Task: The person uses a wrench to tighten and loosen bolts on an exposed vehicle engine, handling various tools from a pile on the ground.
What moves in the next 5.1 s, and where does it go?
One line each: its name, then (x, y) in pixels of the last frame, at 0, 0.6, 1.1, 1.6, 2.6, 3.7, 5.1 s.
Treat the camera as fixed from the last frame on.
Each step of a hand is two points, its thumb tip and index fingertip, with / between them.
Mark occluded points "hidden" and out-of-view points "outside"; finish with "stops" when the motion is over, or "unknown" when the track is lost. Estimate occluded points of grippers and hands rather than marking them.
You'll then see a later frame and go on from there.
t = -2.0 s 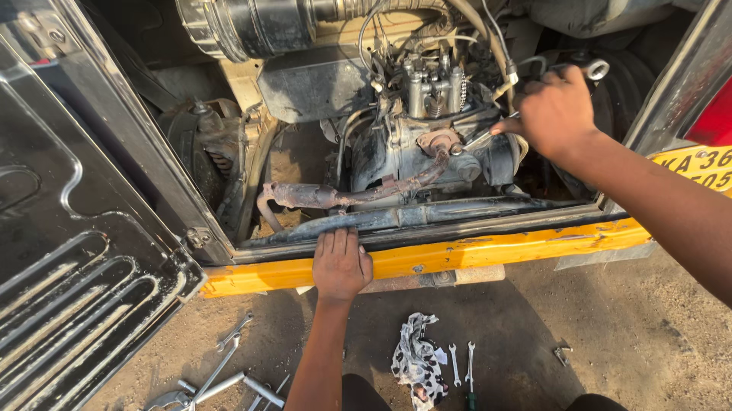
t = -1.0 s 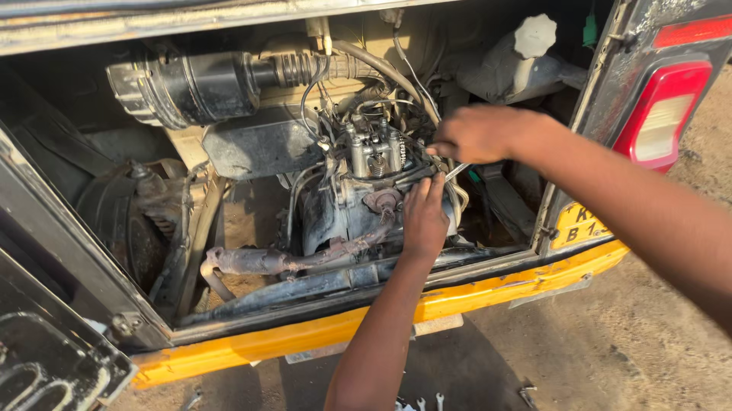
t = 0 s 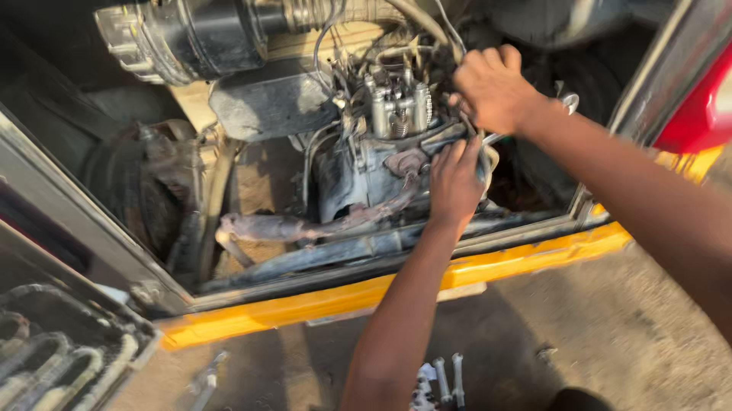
long silver ring wrench: (507, 131) (510, 135) (504, 141) (498, 148) (502, 156) (500, 154) (499, 174)
left hand: (474, 167)/(477, 137) (473, 173)/(477, 142) (478, 175)/(490, 146) (465, 178)/(472, 150) (468, 185)/(480, 154) (478, 172)/(481, 152) (472, 194)/(479, 177)
right hand: (446, 99)/(456, 77) (466, 91)/(480, 70) (468, 102)/(483, 71) (460, 98)/(475, 66) (475, 65)/(493, 42) (487, 104)/(499, 110) (496, 178)/(515, 171)

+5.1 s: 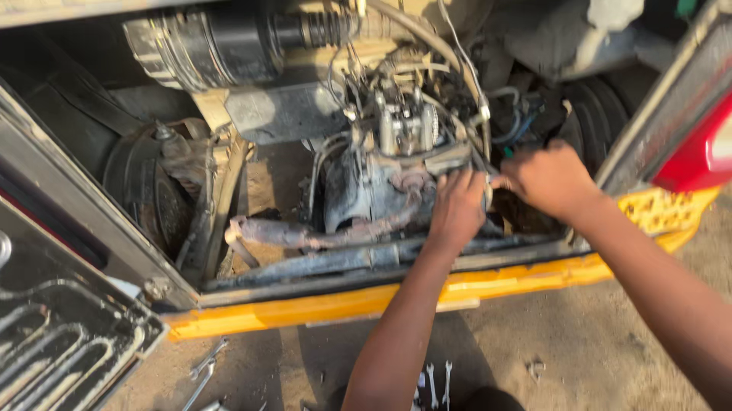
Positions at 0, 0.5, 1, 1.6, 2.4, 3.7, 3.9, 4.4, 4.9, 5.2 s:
long silver ring wrench: (501, 182) (512, 189) (505, 170) (505, 169) (511, 165) (505, 166) (504, 166) (504, 158) (504, 168) (506, 166)
left hand: (475, 199)/(482, 184) (480, 199)/(488, 188) (480, 184)/(481, 175) (470, 189)/(475, 182) (473, 184)/(477, 176) (466, 194)/(471, 180) (466, 191)/(470, 180) (466, 189)/(469, 180) (466, 184)/(474, 172) (465, 186)/(475, 169)
right hand: (498, 185)/(517, 180) (528, 195)/(538, 187) (521, 170)/(526, 160) (524, 172)/(542, 155) (555, 142)/(559, 134) (573, 130)/(551, 113) (573, 137)/(554, 122) (577, 126)/(560, 119) (585, 163)/(546, 161) (580, 156)/(548, 161)

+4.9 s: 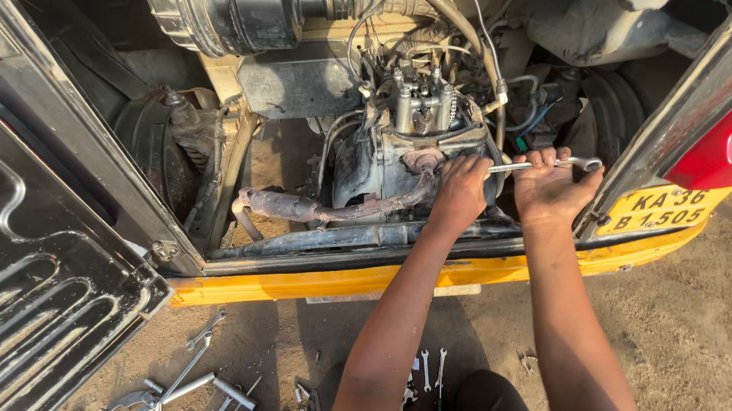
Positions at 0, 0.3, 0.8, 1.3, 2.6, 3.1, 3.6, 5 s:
long silver ring wrench: (519, 166) (522, 164) (525, 176) (494, 100) (365, 141) (363, 148) (364, 137) (344, 128)
left hand: (480, 179)/(489, 167) (479, 181)/(490, 164) (478, 189)/(494, 172) (459, 158)/(472, 143) (401, 161)/(397, 150) (398, 164)/(399, 154) (397, 162)/(390, 154) (366, 88)/(346, 86)
right hand: (602, 166)/(563, 161) (598, 159)/(564, 162) (577, 167)/(565, 178) (536, 90)/(510, 86) (427, 180)/(427, 169) (433, 176)/(430, 169) (431, 176)/(426, 165) (359, 152)/(371, 156)

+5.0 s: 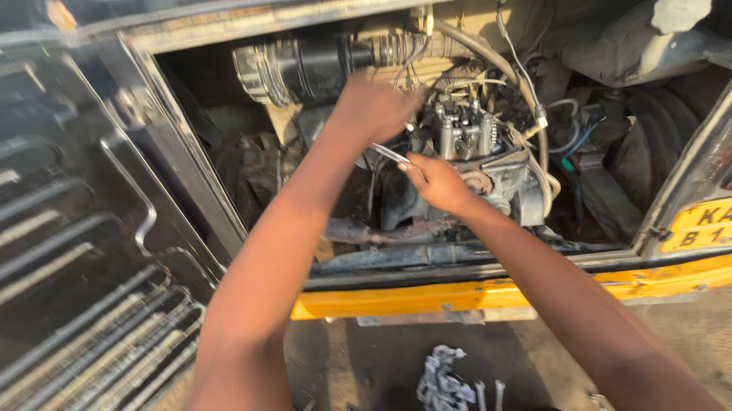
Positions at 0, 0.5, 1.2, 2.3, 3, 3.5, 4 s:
long silver ring wrench: (387, 152) (398, 172) (387, 201) (384, 214) (398, 167) (443, 143) (458, 134)
left hand: (405, 116)/(387, 117) (411, 115)/(393, 115) (379, 163)/(370, 140) (366, 225)/(370, 219) (383, 156)/(373, 150) (441, 118)/(435, 109) (456, 108)/(448, 98)
right hand: (400, 172)/(411, 176) (396, 179)/(402, 176) (398, 204)/(404, 204) (417, 218)/(409, 212) (450, 196)/(435, 191) (458, 198)/(458, 190) (476, 184)/(473, 176)

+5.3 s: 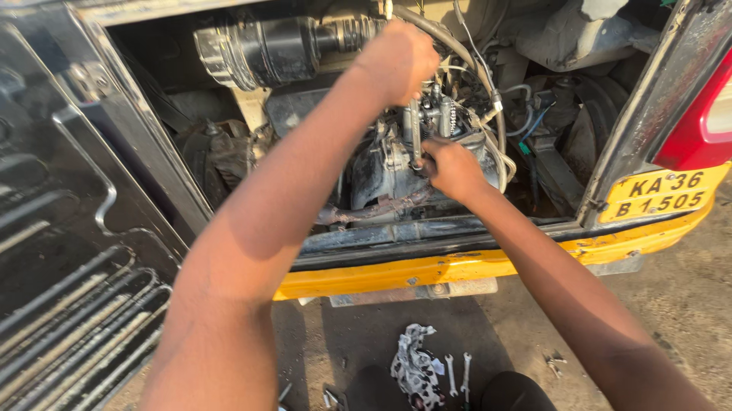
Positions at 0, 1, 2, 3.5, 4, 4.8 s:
long silver ring wrench: (415, 120) (401, 127) (366, 191) (421, 119) (397, 124) (368, 195)
left hand: (411, 93)/(408, 76) (416, 93)/(383, 95) (333, 203)/(327, 204) (430, 76)/(423, 61) (397, 91)/(396, 73) (330, 216)/(319, 215)
right hand: (421, 163)/(428, 157) (455, 79)/(447, 88) (433, 173)/(431, 158) (421, 169)/(426, 165) (418, 165)/(414, 155) (483, 155)/(480, 155)

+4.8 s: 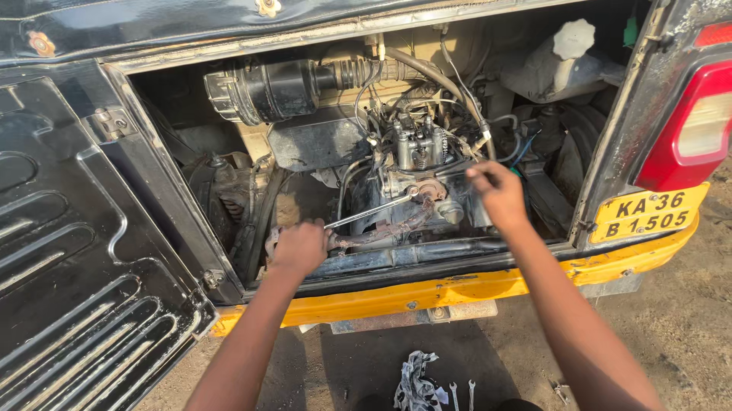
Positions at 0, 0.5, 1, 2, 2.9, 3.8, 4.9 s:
long silver ring wrench: (364, 213) (362, 200) (353, 210) (399, 142) (439, 156) (378, 180) (483, 167)
left hand: (328, 234)/(317, 233) (316, 213)/(320, 209) (308, 217)/(309, 214) (396, 106)/(391, 94) (470, 120)/(486, 115) (330, 206)/(340, 196) (397, 182)/(401, 173)
right hand: (469, 174)/(467, 173) (456, 185)/(456, 184) (438, 193)/(440, 188) (406, 185)/(407, 174) (422, 181)/(421, 174) (424, 208)/(409, 182) (442, 184)/(444, 174)

